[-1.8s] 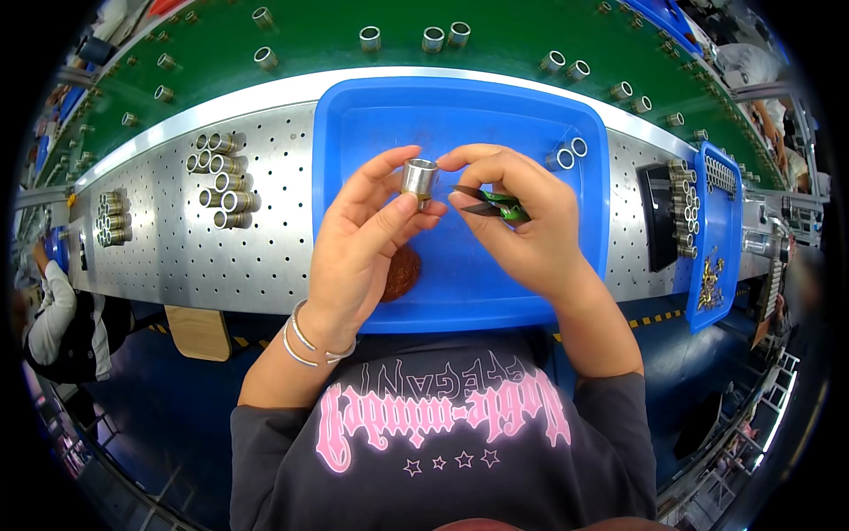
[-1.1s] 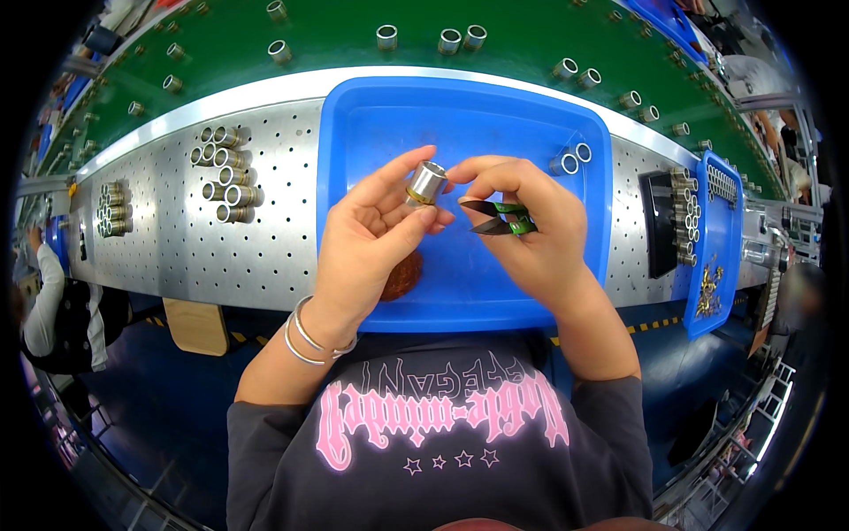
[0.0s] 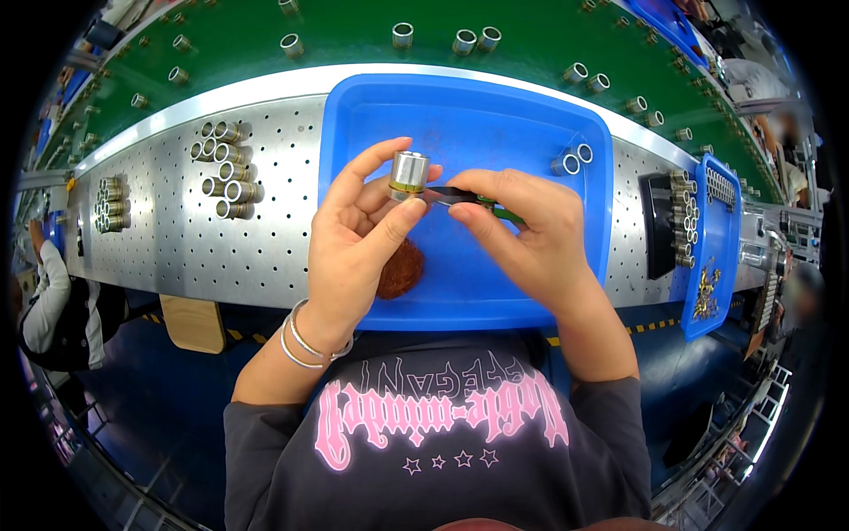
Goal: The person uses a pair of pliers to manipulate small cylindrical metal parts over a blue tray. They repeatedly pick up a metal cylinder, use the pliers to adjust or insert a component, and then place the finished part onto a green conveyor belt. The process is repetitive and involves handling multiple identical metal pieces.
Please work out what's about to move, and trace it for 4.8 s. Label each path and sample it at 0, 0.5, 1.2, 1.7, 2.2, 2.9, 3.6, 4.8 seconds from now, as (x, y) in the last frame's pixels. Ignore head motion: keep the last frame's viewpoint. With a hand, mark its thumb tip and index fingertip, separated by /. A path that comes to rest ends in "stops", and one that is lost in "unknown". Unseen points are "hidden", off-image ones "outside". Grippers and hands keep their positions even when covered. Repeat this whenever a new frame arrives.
green-handled snips: (475, 200) (476, 202) (489, 201) (462, 188) (457, 214) (485, 175) (489, 192) (540, 191)
silver and brass cylindrical fitting: (409, 175) (412, 178) (417, 182) (271, 49) (272, 48) stops
silver and brass cylindrical fitting: (288, 5) (288, 5) (288, 5) (288, 5) outside (453, 136) (450, 199) (444, 214)
right hand: (455, 214)/(454, 184) (456, 209)/(456, 187) (467, 207)/(469, 185) (482, 190)/(473, 170) (470, 205)/(456, 190) (480, 173)/(466, 140) (458, 190)/(461, 175) (488, 192)/(493, 189)

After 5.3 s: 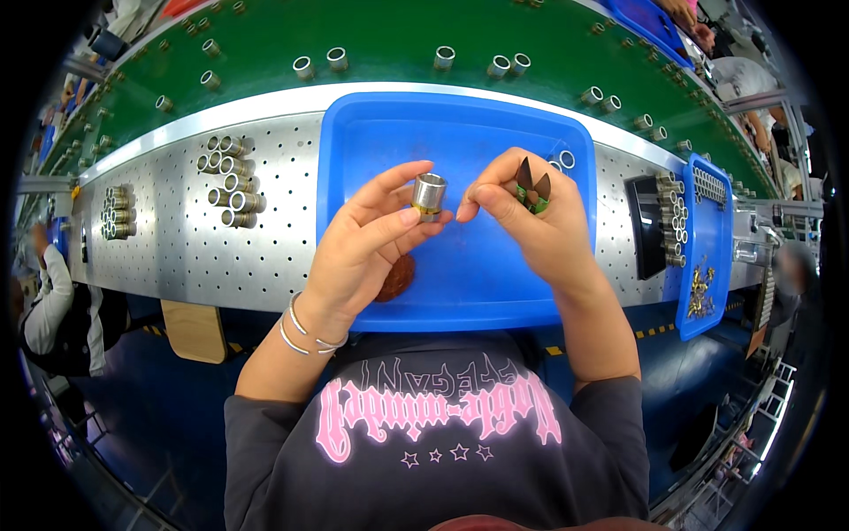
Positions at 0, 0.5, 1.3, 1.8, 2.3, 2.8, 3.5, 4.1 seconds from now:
green-handled snips: (532, 190) (529, 194) (576, 145) (594, 177) (605, 115) (452, 193) (456, 195) (455, 199)
silver and brass cylindrical fitting: (427, 195) (429, 194) (436, 198) (420, 187) (426, 194) (395, 176) (404, 175) (412, 178)
left hand: (417, 210)/(425, 165) (422, 214)/(428, 167) (429, 224)/(430, 168) (416, 213)/(417, 162) (421, 214)/(420, 164) (394, 195)/(389, 147) (403, 198)/(393, 150) (406, 193)/(408, 150)
right hand: (479, 189)/(481, 198) (470, 190)/(473, 196) (542, 128)/(526, 141) (534, 175)/(523, 176) (552, 86)/(512, 81) (436, 200)/(440, 178) (441, 200)/(443, 186) (438, 205)/(441, 190)

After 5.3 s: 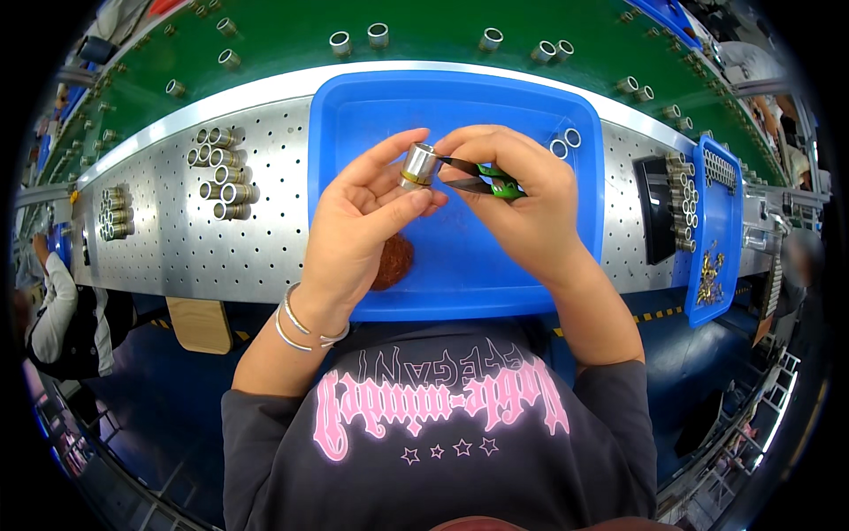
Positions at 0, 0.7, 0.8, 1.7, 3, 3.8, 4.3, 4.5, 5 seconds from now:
green-handled snips: (486, 179) (507, 191) (507, 189) (456, 176) (470, 196) (456, 221) (509, 195) (476, 222) (501, 232)
silver and brass cylindrical fitting: (419, 166) (424, 183) (424, 184) (400, 156) (350, 23) stops
silver and brass cylindrical fitting: (225, 27) (225, 27) (225, 27) (225, 27) hidden (368, 203) (383, 202) (401, 210) (395, 199)
left hand: (423, 191)/(421, 135) (420, 204)/(431, 149) (420, 204)/(430, 150) (415, 187)/(394, 127) (250, 23)/(257, 8) (415, 216)/(444, 153) (424, 211)/(433, 164) (425, 216)/(423, 155) (399, 202)/(406, 149)
right hand: (460, 185)/(457, 163) (469, 193)/(465, 169) (469, 191)/(466, 168) (444, 183)/(442, 166) (449, 209)/(446, 182) (458, 214)/(438, 191) (467, 200)/(463, 178) (448, 217)/(443, 187) (457, 233)/(457, 222)

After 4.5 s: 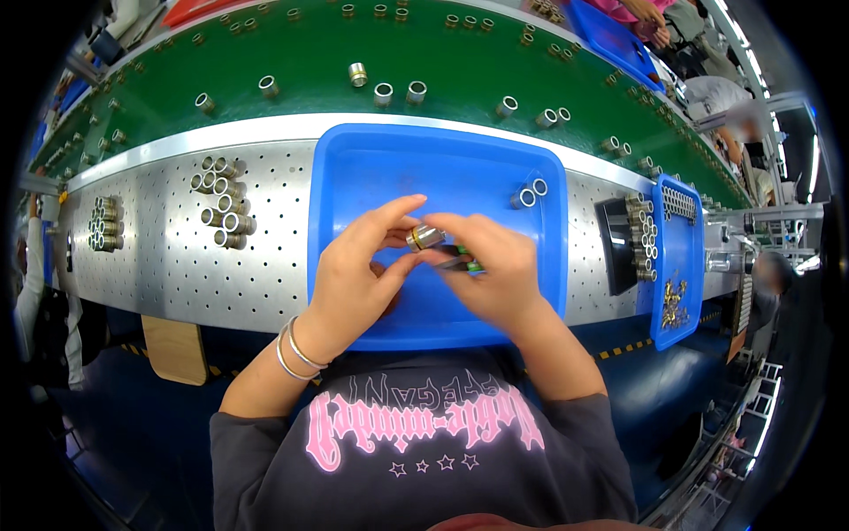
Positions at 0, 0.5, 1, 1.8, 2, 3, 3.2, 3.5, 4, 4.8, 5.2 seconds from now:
green-handled snips: (460, 259) (481, 267) (480, 261) (488, 255) (487, 257) (462, 229) (446, 247) (463, 239) (489, 216) (487, 238) (478, 233)
silver and brass cylindrical fitting: (424, 238) (416, 233) (459, 277) (427, 245) (427, 248) (401, 217) (410, 223) (409, 225) (415, 224) (413, 222) (406, 230)
left hand: (415, 254)/(417, 201) (397, 240)/(401, 196) (420, 283)/(427, 216) (408, 257)/(412, 211) (413, 263)/(416, 215) (388, 234)/(387, 190) (394, 237)/(393, 194) (392, 236)/(397, 198) (389, 234)/(401, 203) (407, 250)/(407, 202) (406, 262)/(402, 210)
right hand: (436, 255)/(433, 228) (444, 269)/(444, 259) (457, 262)/(452, 239) (453, 257)/(454, 245) (449, 257)/(450, 244) (432, 248)/(436, 224) (429, 253)/(431, 232) (439, 246)/(443, 226) (456, 217)/(456, 218) (452, 229)/(456, 221) (446, 230)/(450, 209)

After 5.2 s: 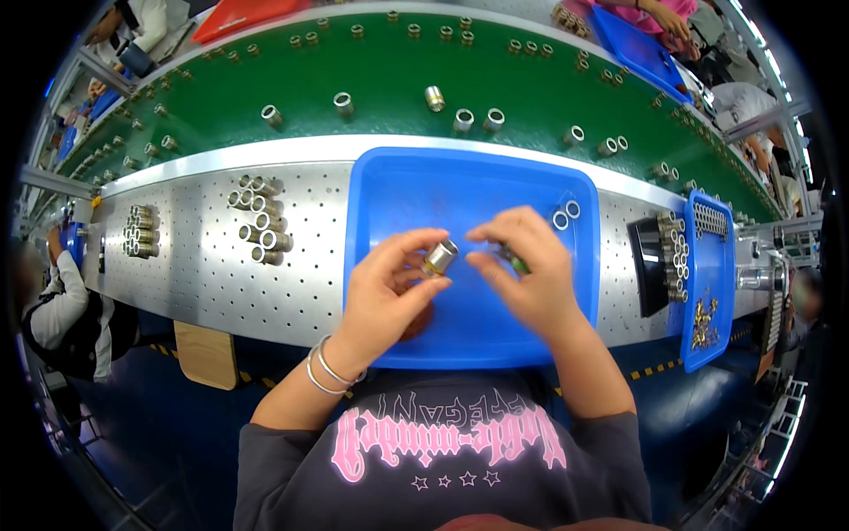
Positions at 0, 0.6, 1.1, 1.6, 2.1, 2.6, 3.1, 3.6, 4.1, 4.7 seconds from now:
green-handled snips: (511, 259) (515, 259) (505, 235) (559, 209) (564, 221) (565, 222) (565, 208) (478, 245) (475, 252) (493, 242)
silver and brass cylindrical fitting: (439, 259) (464, 254) (462, 264) (432, 239) (440, 240) (442, 239) (453, 252) (432, 231) stops
left hand: (440, 284)/(437, 234) (459, 268)/(467, 223) (448, 282)/(447, 215) (424, 253)/(430, 210) (436, 259)/(438, 213) (436, 257)/(437, 217) (447, 271)/(451, 232) (429, 246)/(425, 206) stops
right hand: (480, 255)/(484, 234) (478, 261)/(473, 246) (491, 229)/(487, 218) (520, 220)/(519, 227) (533, 235)/(521, 246) (525, 236)/(520, 245) (522, 216)/(512, 223) (467, 254)/(470, 231) (468, 257)/(470, 246) (472, 249)/(479, 225)

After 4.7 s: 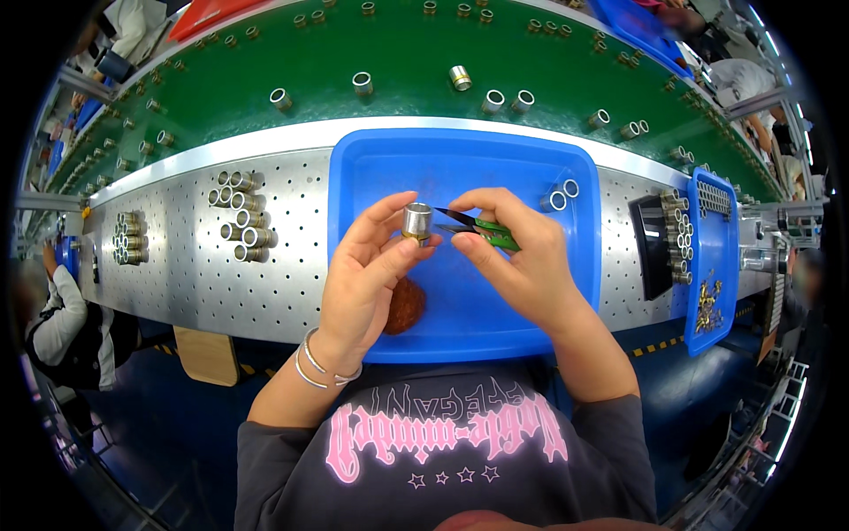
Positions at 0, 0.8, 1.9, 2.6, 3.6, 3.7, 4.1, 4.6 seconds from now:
green-handled snips: (480, 228) (470, 195) (484, 218) (483, 220) (484, 237) (492, 229) (467, 230) (463, 232)
silver and brass cylindrical fitting: (417, 223) (414, 217) (410, 216) (429, 221) (432, 232) (433, 229) (411, 208) (417, 215)
left hand: (414, 241)/(411, 195) (419, 237)/(414, 194) (402, 223)/(408, 189) (421, 230)/(426, 197) (432, 249)/(438, 206) (432, 243)/(434, 201) (418, 227)/(406, 183) (425, 240)/(410, 189)
right hand: (458, 238)/(464, 210) (456, 201)/(451, 206) (449, 221)/(457, 203) (460, 226)/(460, 209) (471, 238)/(467, 215) (467, 228)/(469, 203) (452, 240)/(456, 218) (452, 238)/(455, 225)

